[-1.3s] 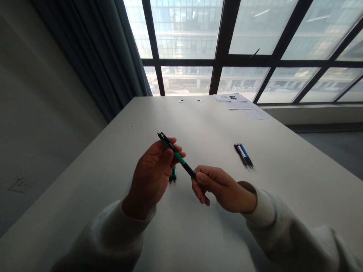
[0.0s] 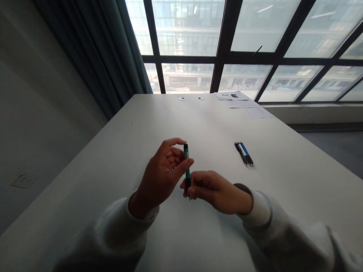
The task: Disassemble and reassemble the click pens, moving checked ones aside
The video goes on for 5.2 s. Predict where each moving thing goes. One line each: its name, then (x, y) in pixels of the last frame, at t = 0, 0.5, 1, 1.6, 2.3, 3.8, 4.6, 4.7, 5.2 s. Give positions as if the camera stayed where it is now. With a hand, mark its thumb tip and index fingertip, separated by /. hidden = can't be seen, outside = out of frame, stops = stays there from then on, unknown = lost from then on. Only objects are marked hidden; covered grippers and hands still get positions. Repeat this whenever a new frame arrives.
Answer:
green click pen: (188, 170) (188, 170) (193, 166) (198, 165) (237, 149) (238, 149) stops
left hand: (192, 161)/(185, 143) (194, 162)/(185, 143) (193, 159)/(186, 147) (195, 158)/(186, 149) (210, 187)/(207, 179) (212, 189)/(210, 184) (182, 175)/(182, 169) (178, 178)/(181, 167) (179, 176)/(179, 178)
right hand: (187, 190)/(182, 192) (187, 191)/(189, 191) (198, 186)/(195, 177) (208, 180)/(208, 178) (240, 156)/(240, 157) (240, 154)/(241, 155) (212, 177)/(212, 180) stops

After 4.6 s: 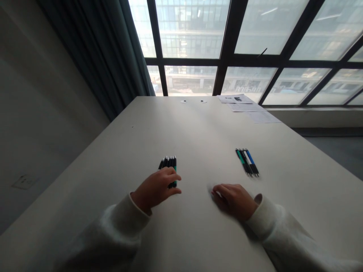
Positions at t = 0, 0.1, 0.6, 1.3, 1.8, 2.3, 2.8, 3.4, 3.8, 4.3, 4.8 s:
green click pen with label: (175, 169) (175, 169) (177, 170) (182, 166) (187, 146) (187, 143) (188, 144) (186, 144) (177, 146) (179, 142) (206, 131)
silver pen tip cone: hidden hidden hidden hidden (241, 152) (228, 134) (220, 136) (222, 143) (205, 145) (215, 146) (277, 119)
left hand: (182, 190)/(182, 182) (177, 193)/(181, 180) (179, 191)/(179, 192) (140, 162)/(147, 158) (93, 160)/(111, 155) (126, 143)/(133, 145) (127, 149)/(130, 148) (126, 152)/(126, 142) (110, 148)/(113, 136) (89, 143)/(102, 129) (159, 130)/(153, 123)
right hand: (215, 192)/(215, 195) (215, 193)/(215, 195) (214, 194)/(214, 196) (206, 192)/(204, 179) (244, 154)/(242, 142) (232, 139)/(229, 133) (226, 141)/(223, 134) (227, 149)/(226, 139) (210, 153)/(209, 143) (220, 153)/(218, 141) (273, 130)/(269, 117)

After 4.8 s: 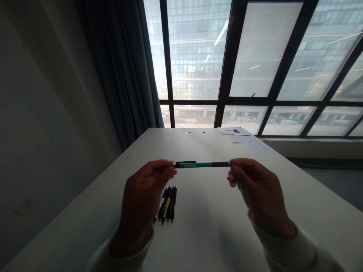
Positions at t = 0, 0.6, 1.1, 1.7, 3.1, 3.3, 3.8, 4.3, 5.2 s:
green click pen with label: (202, 165) (213, 173) (209, 169) (211, 172) (212, 179) (213, 179) (213, 178) (212, 219) (209, 224)
silver pen tip cone: (230, 164) (248, 172) (239, 167) (241, 170) (242, 177) (242, 177) (241, 177) hidden hidden
left hand: (174, 168)/(170, 163) (177, 179)/(171, 171) (177, 172)/(175, 169) (180, 173)/(178, 174) (180, 174)/(180, 197) (179, 174)/(180, 199) (179, 171)/(179, 186) (224, 220)/(222, 232) (217, 220)/(217, 229)
right hand: (233, 169)/(232, 161) (249, 175)/(246, 167) (241, 170)/(238, 163) (243, 169)/(241, 168) (242, 167)/(245, 188) (241, 167)/(245, 189) (242, 167)/(238, 190) (221, 195)/(229, 219) (216, 209)/(215, 207)

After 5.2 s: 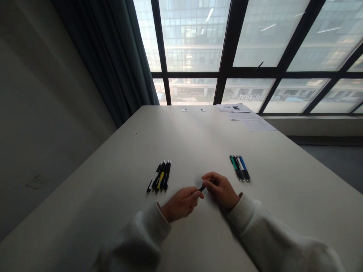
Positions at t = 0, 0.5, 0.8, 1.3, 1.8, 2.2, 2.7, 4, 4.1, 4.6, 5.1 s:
green click pen with label: (195, 194) (193, 196) (192, 196) (193, 196) (193, 197) (193, 197) (193, 198) (188, 210) (188, 210) (183, 214) (184, 212)
right hand: (203, 182)/(203, 180) (201, 182)/(205, 186) (203, 184)/(201, 181) (203, 185)/(201, 183) (203, 184)/(203, 183) (203, 184)/(205, 185) (203, 184)/(204, 185) (202, 191)/(201, 186) (202, 192)/(200, 187) (208, 185)/(206, 182) (213, 186)/(210, 184)

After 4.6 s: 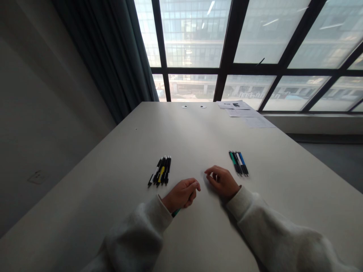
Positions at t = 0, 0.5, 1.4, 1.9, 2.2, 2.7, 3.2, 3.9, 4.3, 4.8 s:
thin ink refill: hidden hidden (201, 188) (204, 187) (204, 188) (202, 187) (203, 186) (203, 187) (203, 186) (204, 182)
small metal pen spring: hidden hidden hidden (211, 183) (219, 172) (215, 179) (217, 183) stops
left hand: (200, 182)/(199, 190) (200, 182)/(200, 189) (203, 188)/(200, 194) (205, 190)/(202, 196) (205, 191)/(201, 197) (202, 189)/(199, 196) (203, 190)/(200, 196) (203, 191)/(200, 197) (203, 189)/(201, 196) (205, 185)/(203, 191)
right hand: (207, 177)/(205, 175) (212, 178)/(209, 176) (205, 192)/(198, 189) (210, 182)/(211, 185) (219, 170)/(220, 175) (215, 178)/(216, 177) (218, 186)/(216, 176) (217, 185)/(216, 180) (216, 186)/(213, 176) (215, 179)/(216, 183)

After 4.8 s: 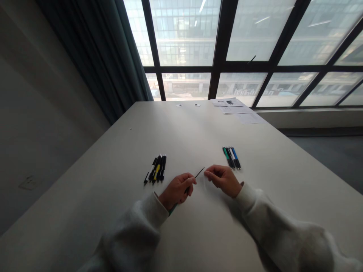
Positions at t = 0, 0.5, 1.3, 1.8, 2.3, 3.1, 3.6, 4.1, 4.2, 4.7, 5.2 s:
green click pen with label: (182, 197) (179, 203) (180, 195) (183, 194) (187, 189) (188, 187) (188, 187) (188, 187) (188, 187) (188, 187) (185, 185)
thin ink refill: (197, 176) (222, 156) (201, 183) stops
left hand: (196, 178)/(195, 184) (196, 175)/(196, 184) (184, 175)/(184, 172) (191, 178)/(187, 175) (188, 172)/(187, 173) (178, 191)/(172, 200) (174, 196)/(169, 203) (173, 198)/(168, 202) (173, 198)/(169, 203) (183, 180)/(177, 189) (188, 176)/(186, 180)
right hand: (205, 172)/(207, 176) (216, 159)/(216, 163) (199, 185)/(201, 189) (198, 185)/(198, 190) (197, 184)/(196, 189) (218, 186)/(222, 190) (217, 188)/(225, 194) (215, 187)/(223, 194) (215, 187)/(222, 194) (209, 185)/(216, 191) (208, 175)/(206, 169)

